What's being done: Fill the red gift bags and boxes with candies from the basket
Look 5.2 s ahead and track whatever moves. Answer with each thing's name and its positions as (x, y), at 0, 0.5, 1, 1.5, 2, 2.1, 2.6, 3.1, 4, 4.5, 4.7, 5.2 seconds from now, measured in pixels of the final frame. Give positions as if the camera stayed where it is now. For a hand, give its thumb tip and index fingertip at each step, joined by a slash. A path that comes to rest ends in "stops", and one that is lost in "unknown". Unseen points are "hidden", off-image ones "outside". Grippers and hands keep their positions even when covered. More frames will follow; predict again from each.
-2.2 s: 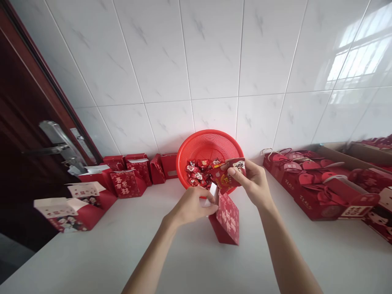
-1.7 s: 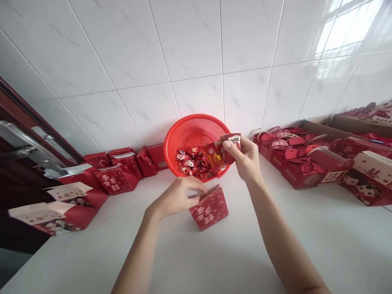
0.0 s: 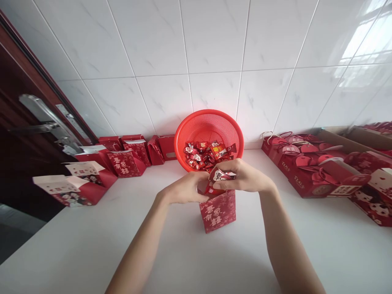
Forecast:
red floral gift bag: (217, 209) (213, 204) (213, 203) (216, 200) (213, 201) (212, 202) (206, 201) (204, 203) (204, 199) (205, 197) (206, 193) (206, 191)
large dark red snack packet: (216, 185) (212, 177) (208, 177) (213, 175) (209, 175) (208, 175) (201, 176) (197, 177) (204, 180) (205, 179) (205, 179) hidden
small red and white candy packet: (222, 175) (217, 174) (214, 173) (226, 166) (231, 182) (229, 186) (222, 189) (222, 194) stops
left hand: (211, 198)/(212, 193) (205, 191)/(210, 189) (204, 191)/(209, 186) (213, 181)/(210, 184) (208, 179)/(206, 184) (207, 180)/(204, 184) (200, 180)/(199, 183) (193, 180)/(191, 185) (202, 182)/(207, 182) (200, 177)/(211, 174) (195, 175)/(208, 175) (199, 175)/(204, 179)
right hand: (213, 187)/(220, 186) (211, 180)/(226, 181) (206, 179)/(204, 177) (216, 175)/(216, 172) (224, 191)/(230, 192) (224, 194)/(227, 195) (219, 196)/(209, 195) (220, 202)/(201, 197) (220, 204)/(208, 202) (221, 203)/(212, 202) (221, 206)/(217, 204) (222, 203)/(219, 204)

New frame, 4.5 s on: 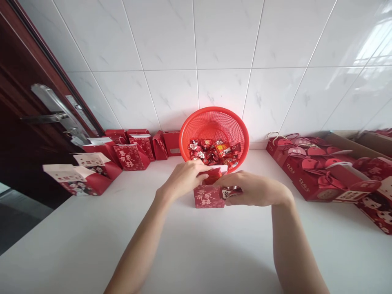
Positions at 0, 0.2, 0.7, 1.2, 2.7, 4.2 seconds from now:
left hand: (205, 173)/(216, 171) (200, 172)/(213, 172) (204, 172)/(208, 176) (209, 181)/(214, 174) (202, 194)/(220, 178) (208, 174)/(214, 166)

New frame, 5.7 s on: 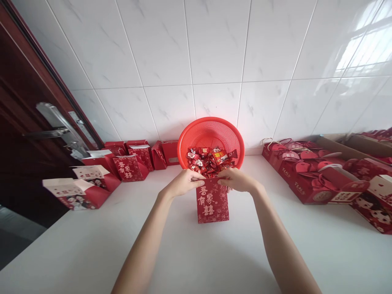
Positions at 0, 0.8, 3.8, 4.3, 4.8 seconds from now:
red floral gift bag: (213, 201) (207, 208) (391, 217) stops
bride and groom gift box: (75, 194) (75, 194) hidden hidden (170, 188)
left hand: (206, 184)/(211, 183) (201, 186)/(204, 192) unknown
right hand: (220, 182)/(223, 186) (218, 186)/(223, 187) (216, 238)/(206, 238) (217, 237)/(208, 238) (216, 235)/(209, 237)

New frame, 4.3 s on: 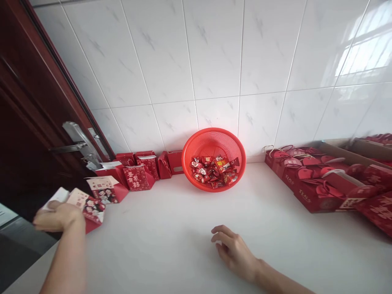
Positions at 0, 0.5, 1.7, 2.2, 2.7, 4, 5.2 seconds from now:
bride and groom gift box: hidden (175, 196) (208, 213) stops
red and gold candy packet: (222, 164) (222, 164) (222, 164) (222, 164) (222, 164) (221, 165) (236, 192)
right hand: (221, 246)/(212, 247) (220, 243)/(213, 245) (227, 231)/(222, 231) (225, 232)/(220, 232) (225, 232)/(220, 232) (225, 229)/(218, 228) (245, 199)/(234, 205)

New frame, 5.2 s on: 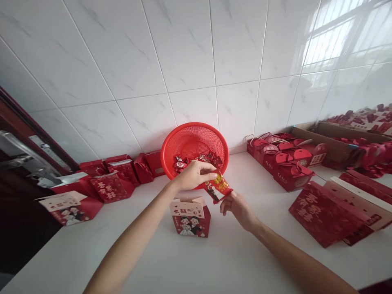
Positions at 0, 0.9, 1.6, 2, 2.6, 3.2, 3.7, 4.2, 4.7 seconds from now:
red and gold candy packet: (217, 188) (231, 190) (219, 201) (218, 200) (220, 197) stops
small red wrapped candy: hidden hidden hidden hidden (209, 169) (217, 195) (218, 199) stops
left hand: (219, 175)/(219, 177) (191, 161)/(192, 160) (202, 172)/(207, 169) (205, 171)/(209, 169) (205, 168)/(209, 166) (214, 193)/(218, 193) (215, 200)/(219, 198) (211, 195)/(214, 193) (189, 178)/(194, 178)
right hand: (229, 192)/(219, 200) (231, 189)/(230, 190) (217, 202)/(216, 207) (216, 203)/(216, 208) (219, 199)/(219, 203) (221, 197)/(218, 199) (221, 197)/(217, 198) (221, 199)/(219, 201) (220, 197)/(220, 203)

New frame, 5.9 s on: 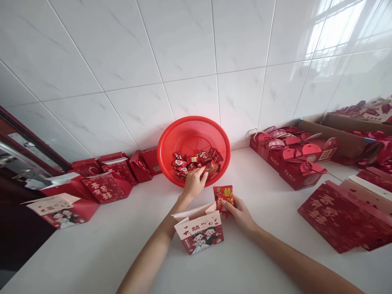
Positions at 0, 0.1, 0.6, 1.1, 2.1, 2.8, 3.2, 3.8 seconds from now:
gold wrapped candy: (212, 168) (209, 165) (192, 149) stops
left hand: (206, 172)/(208, 167) (203, 170)/(205, 166) (185, 150)/(184, 147) (197, 172)/(200, 171) (200, 179)/(203, 177) (205, 179)/(206, 175) (217, 169)/(222, 163) (197, 161)/(202, 160)

